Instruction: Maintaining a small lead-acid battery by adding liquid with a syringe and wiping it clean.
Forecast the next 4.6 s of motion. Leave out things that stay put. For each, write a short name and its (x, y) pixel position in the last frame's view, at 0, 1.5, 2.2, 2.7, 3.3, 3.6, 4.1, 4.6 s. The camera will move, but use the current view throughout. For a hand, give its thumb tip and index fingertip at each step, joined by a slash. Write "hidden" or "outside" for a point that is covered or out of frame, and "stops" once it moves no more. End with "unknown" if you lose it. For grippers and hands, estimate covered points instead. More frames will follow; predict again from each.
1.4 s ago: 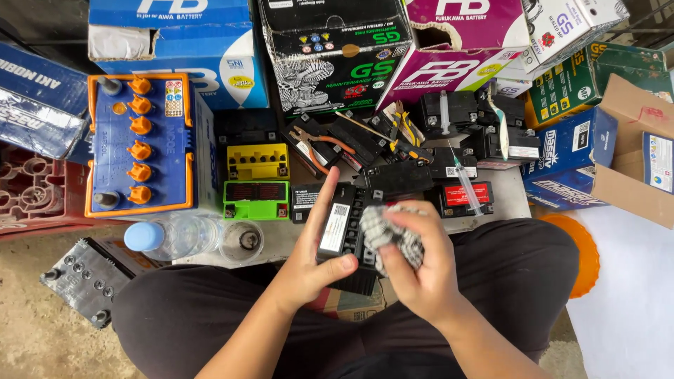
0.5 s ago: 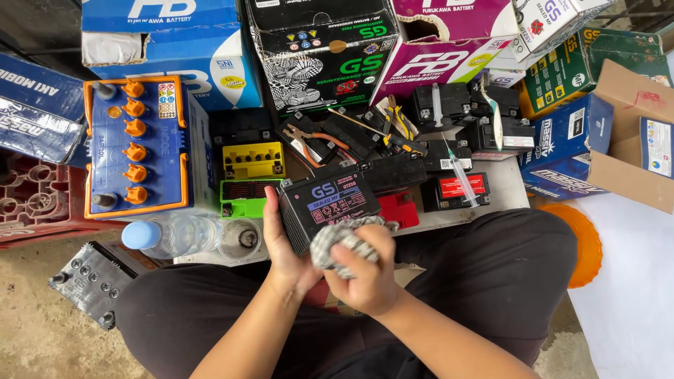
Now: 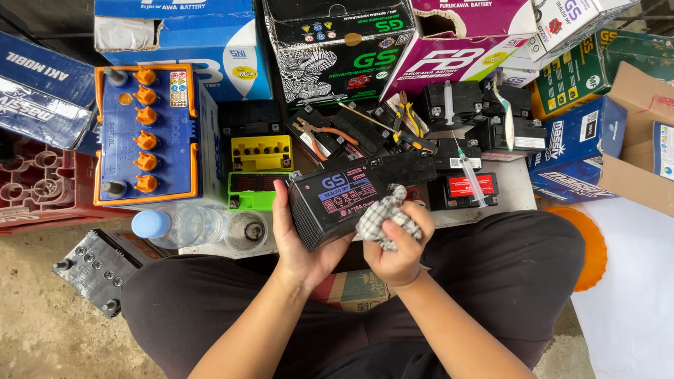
small black GS battery with white QR label: (337, 202) (346, 206) (341, 204) (344, 205) (350, 212) (379, 244) (448, 260) (572, 239)
checkered cloth: (384, 219) (378, 168) (393, 171) (424, 218) (403, 239) (428, 274) (469, 308) (556, 280)
left hand: (272, 180)/(335, 167) (287, 183)/(334, 157) (283, 183)/(330, 153) (294, 184)/(328, 150) (323, 205)/(339, 146) (351, 245)/(377, 170) (412, 184)/(441, 198) (567, 216)/(566, 177)
right hand: (373, 223)/(387, 225) (369, 191)/(374, 156) (386, 176)/(391, 154) (412, 196)/(427, 203) (378, 242)/(390, 185) (393, 271)/(390, 192) (458, 299)/(450, 231) (544, 269)/(600, 232)

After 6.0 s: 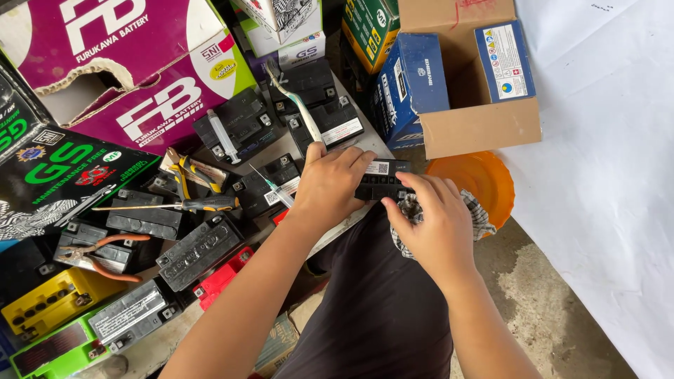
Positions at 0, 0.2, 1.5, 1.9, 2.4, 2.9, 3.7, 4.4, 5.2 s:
small black GS battery with white QR label: (381, 180) (379, 180) (343, 177) stops
checkered cloth: (442, 219) (444, 223) (407, 219) (311, 247) (303, 243) (279, 275) (235, 213) (213, 222) (218, 227)
black battery with scratched writing on top: (200, 252) (200, 252) (200, 252) (204, 239) (200, 245) (172, 254) (156, 325) (184, 309) (186, 309)
screwdriver with black and yellow handle: (177, 205) (177, 205) (177, 205) (177, 205) (177, 205) (177, 205) (173, 193) (140, 222) (175, 235)
left hand: (363, 198)/(370, 154) (365, 202)/(367, 155) (205, 276)/(152, 239) (219, 266)/(175, 223) (211, 268)/(174, 232) (192, 272)/(138, 243) (172, 356)/(106, 320) (196, 337)/(146, 299) (201, 331)/(130, 292)
right hand: (389, 200)/(398, 173) (402, 197)/(406, 184) (404, 219)/(412, 212) (305, 246)/(316, 227) (297, 238)/(303, 221) (273, 263)/(265, 239) (215, 202)/(216, 181) (193, 214)/(192, 184) (195, 230)/(210, 211)

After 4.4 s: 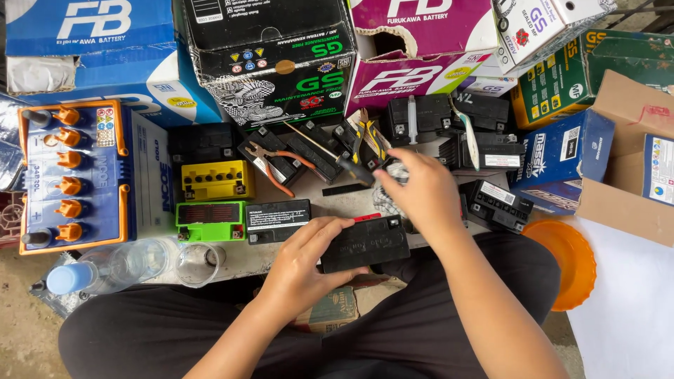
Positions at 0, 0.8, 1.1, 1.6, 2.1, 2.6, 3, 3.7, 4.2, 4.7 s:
checkered cloth: (392, 189) (388, 193) (375, 198) (368, 160) (371, 155) (387, 149) (392, 147) (451, 231) (436, 242) (437, 244)
screwdriver with black and yellow handle: (337, 159) (351, 183) (352, 186) (354, 190) (356, 185) (325, 162) (297, 128) (295, 117) stops
black battery cover strip: (345, 189) (345, 189) (345, 189) (345, 189) (345, 189) (345, 189) (345, 189) (345, 189) (354, 178) (356, 179)
left hand: (360, 271)/(351, 221) (363, 268)/(345, 209) (357, 270)/(339, 212) (360, 273)/(344, 218) (312, 291)/(330, 212) (328, 187)/(320, 153) (292, 147)/(290, 128) (302, 144)/(293, 110) (340, 197)/(344, 195) (337, 202)/(339, 203)
right hand: (381, 175)/(393, 152) (377, 187)/(382, 179) (360, 191)/(376, 176) (354, 138)/(366, 130) (366, 132)/(367, 129) (383, 111)/(373, 105) (390, 111)/(391, 99) (511, 199)/(478, 185) (493, 221)/(468, 214) (494, 226)/(474, 222)

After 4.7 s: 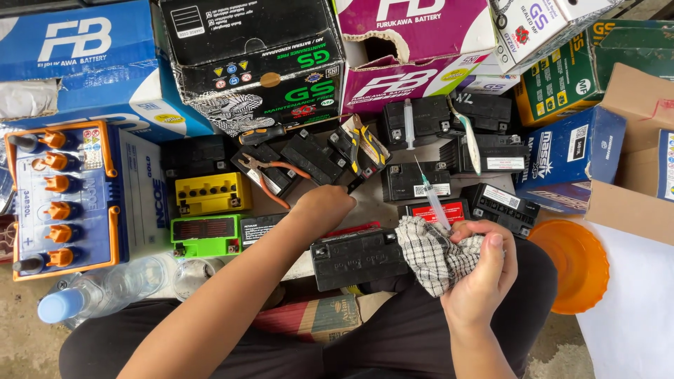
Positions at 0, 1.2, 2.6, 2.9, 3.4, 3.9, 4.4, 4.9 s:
checkered cloth: (437, 254) (405, 251) (354, 255) (350, 262) (372, 259) stops
black battery cover strip: (353, 185) (358, 193) (307, 200) (300, 200) (322, 210) (386, 219) (562, 209) (520, 231)
left hand: (335, 209)/(337, 211) (342, 216)/(337, 213) (309, 222)/(313, 192) (311, 227)/(308, 192) (337, 238)/(285, 187) (401, 252)/(342, 166) (531, 342)/(561, 317) (503, 261)/(514, 234)
right hand: (493, 239)/(473, 234) (386, 290)/(387, 215) (335, 272)/(334, 233) (312, 288)/(319, 249) (355, 262)/(359, 233) (418, 239)/(424, 222) (587, 240)/(595, 227) (541, 236)/(544, 227)

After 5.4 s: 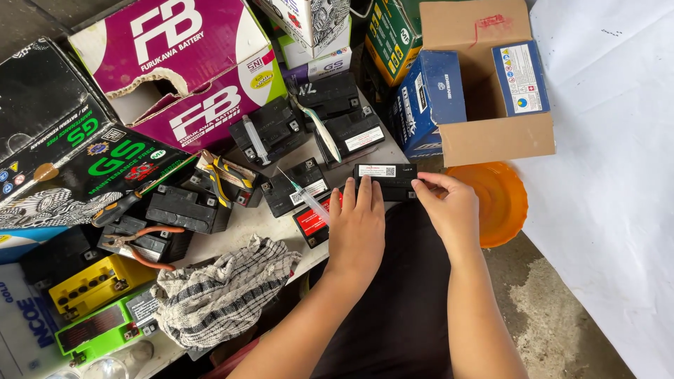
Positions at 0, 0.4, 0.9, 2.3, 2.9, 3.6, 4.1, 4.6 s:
left hand: (374, 213)/(377, 183) (383, 216)/(376, 182) (389, 212)/(377, 181) (379, 216)/(370, 180) (375, 211)/(371, 180) (378, 204)/(379, 179) stops
right hand: (416, 187)/(420, 178) (419, 182)/(423, 173) (419, 180)/(423, 172) (414, 181)/(420, 177) (411, 181)/(420, 167) (411, 184)/(405, 177) (402, 204)/(395, 181) (399, 210)/(390, 180)

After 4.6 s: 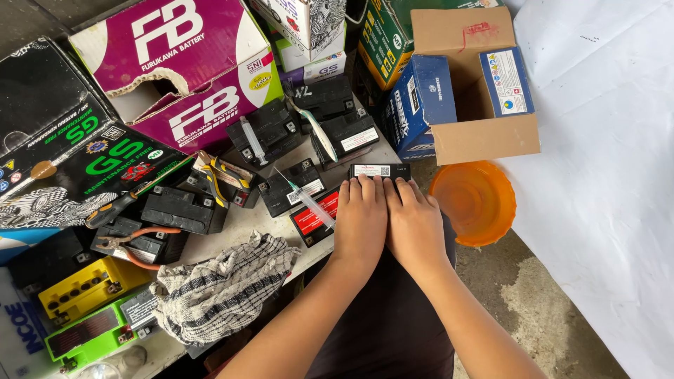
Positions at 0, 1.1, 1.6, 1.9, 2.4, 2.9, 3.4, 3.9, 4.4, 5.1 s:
left hand: (376, 198)/(378, 177) (368, 202)/(366, 181) (370, 201)/(369, 182) (373, 199)/(374, 179) (374, 204)/(375, 179) (375, 206)/(382, 177) (382, 201)/(385, 177) (380, 203)/(386, 178) (367, 185)/(351, 155) (383, 192)/(379, 173)
right hand: (393, 208)/(384, 178) (393, 214)/(381, 180) (392, 215)/(378, 182) (389, 217)/(379, 184) (395, 214)/(387, 183) (404, 219)/(397, 185) (401, 217)/(395, 181) (401, 220)/(394, 184) (399, 215)/(394, 184) (396, 219)/(387, 186)

